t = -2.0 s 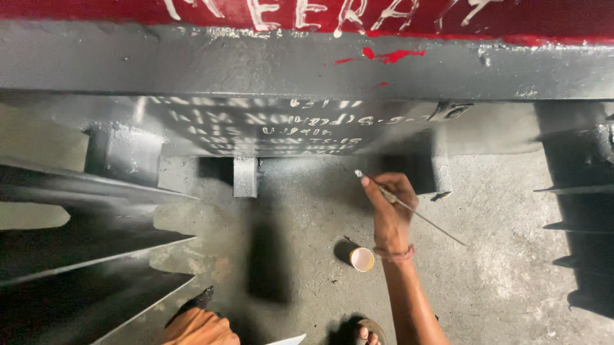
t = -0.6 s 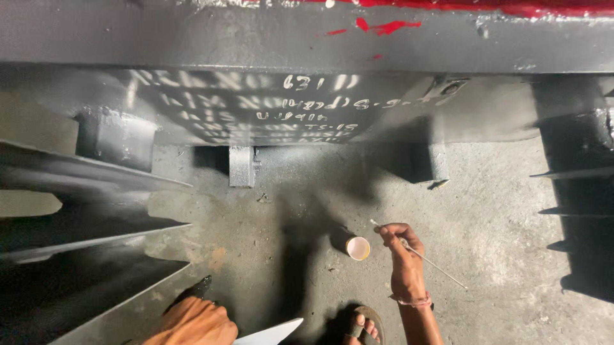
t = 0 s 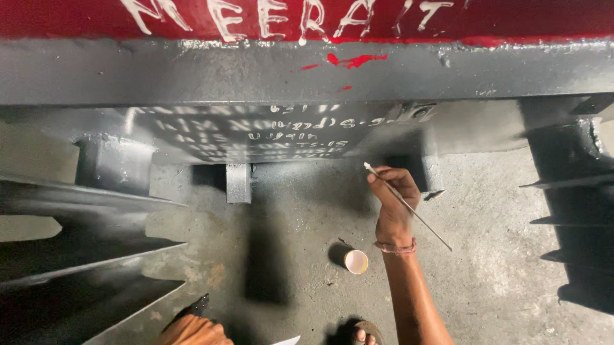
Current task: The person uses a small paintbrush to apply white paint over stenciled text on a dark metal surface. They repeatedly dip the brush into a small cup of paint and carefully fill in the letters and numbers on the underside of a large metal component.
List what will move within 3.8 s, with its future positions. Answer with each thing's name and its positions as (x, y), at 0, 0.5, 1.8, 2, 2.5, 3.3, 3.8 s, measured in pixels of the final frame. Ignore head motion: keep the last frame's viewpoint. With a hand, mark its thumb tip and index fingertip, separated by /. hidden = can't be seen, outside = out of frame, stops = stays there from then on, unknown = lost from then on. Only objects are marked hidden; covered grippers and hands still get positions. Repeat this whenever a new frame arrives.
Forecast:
thin paintbrush: (408, 206) (403, 188) (408, 181) (405, 181) (406, 213) (397, 267) (421, 254)
left hand: (226, 343)/outside (224, 339)/outside (220, 338)/outside outside outside outside outside
right hand: (373, 179)/(383, 178) (366, 160)/(375, 161) (366, 153)/(377, 157) (365, 153)/(375, 158) (365, 187)/(370, 189) (360, 260)/(363, 255) (382, 235)/(381, 232)

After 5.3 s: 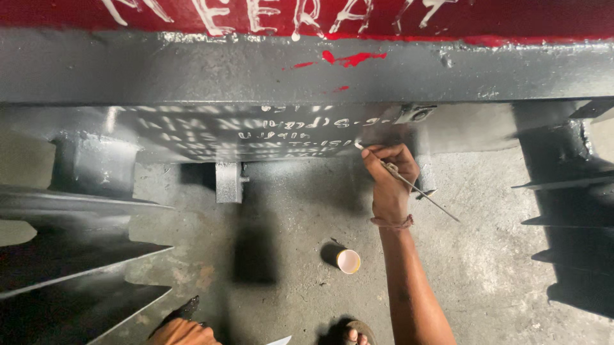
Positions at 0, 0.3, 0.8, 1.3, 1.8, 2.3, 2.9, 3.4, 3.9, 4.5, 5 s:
thin paintbrush: (408, 183) (409, 181) (417, 178) (414, 177) (421, 178) (415, 178) (402, 275) (391, 257) (414, 258) (414, 224) (400, 190)
left hand: (215, 343)/outside (213, 343)/outside (218, 344)/outside (217, 343)/outside (216, 342)/outside (216, 338)/(200, 344) outside outside outside outside outside
right hand: (367, 154)/(378, 156) (368, 152)/(380, 156) (372, 148)/(383, 154) (370, 147)/(382, 152) (378, 143)/(387, 150) (372, 146)/(383, 151) (366, 248)/(368, 242) (360, 253)/(362, 249) (375, 256)/(374, 260) (377, 210)/(382, 207) (364, 173)/(372, 173)

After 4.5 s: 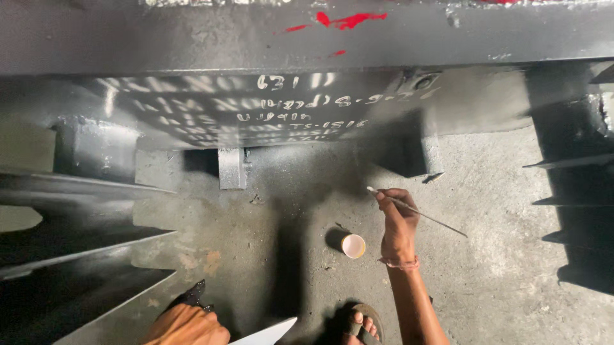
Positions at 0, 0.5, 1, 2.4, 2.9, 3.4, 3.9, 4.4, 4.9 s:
thin paintbrush: (417, 212) (403, 176) (399, 168) (397, 160) (400, 161) (403, 165) (398, 250) (409, 238) (407, 174)
left hand: (223, 344)/outside (220, 337)/(206, 340) (217, 332)/(207, 330) (215, 332)/(199, 337) (215, 328)/(202, 334) (219, 335)/(202, 342) outside (217, 341)/(209, 344) (225, 329)/(215, 326)
right hand: (379, 197)/(384, 194) (366, 160)/(374, 159) (363, 151)/(371, 150) (359, 144)/(367, 149) (362, 146)/(374, 147) (363, 152)/(372, 151) (363, 244)/(367, 239) (369, 241)/(370, 238) (375, 160)/(384, 159)

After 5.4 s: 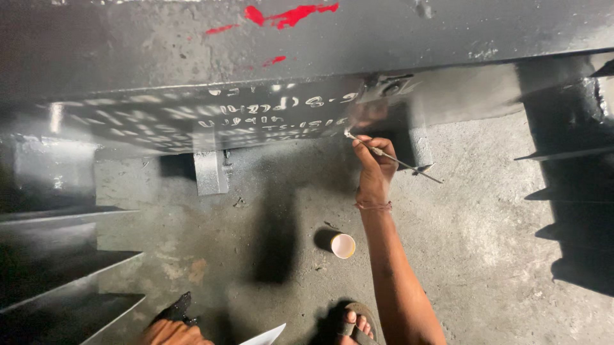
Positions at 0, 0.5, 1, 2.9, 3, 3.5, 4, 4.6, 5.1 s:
thin paintbrush: (393, 158) (393, 157) (392, 156) (386, 158) (392, 162) (377, 254) (403, 189) (389, 158) (391, 156)
left hand: outside/(200, 343) outside/(199, 344) outside/(199, 344) outside outside outside outside outside outside
right hand: (357, 144)/(368, 144) (358, 140)/(368, 142) (357, 140)/(367, 142) (353, 142)/(363, 144) (357, 147)/(367, 148) (348, 248)/(352, 244) (369, 173)/(373, 171) (358, 142)/(365, 142) (355, 141)/(362, 143)

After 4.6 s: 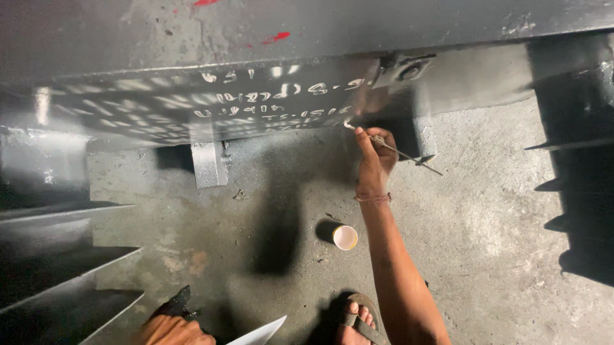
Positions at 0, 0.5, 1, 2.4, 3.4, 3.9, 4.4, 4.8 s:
thin paintbrush: (393, 149) (395, 146) (400, 148) (395, 242) (417, 176) (406, 151) (407, 147) (414, 145)
left hand: outside/(206, 343) outside outside outside (208, 340)/(200, 340) stops
right hand: (361, 132)/(368, 132) (358, 131)/(366, 132) (364, 133)/(372, 132) (353, 236)/(357, 231) (384, 160)/(389, 158) (374, 134)/(380, 133) (373, 131)/(380, 130) (380, 129)/(387, 128)

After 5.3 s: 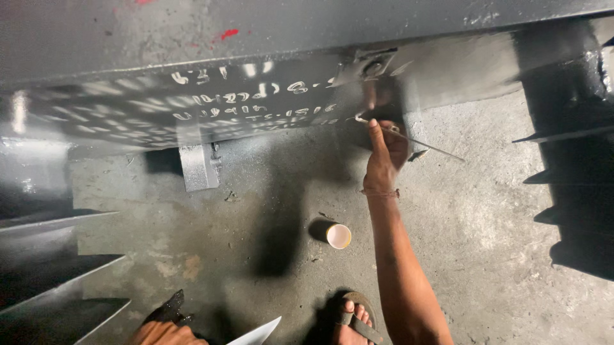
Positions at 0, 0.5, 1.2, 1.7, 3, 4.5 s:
left hand: outside (200, 342)/outside (202, 343)/(198, 341) outside (203, 344)/outside outside

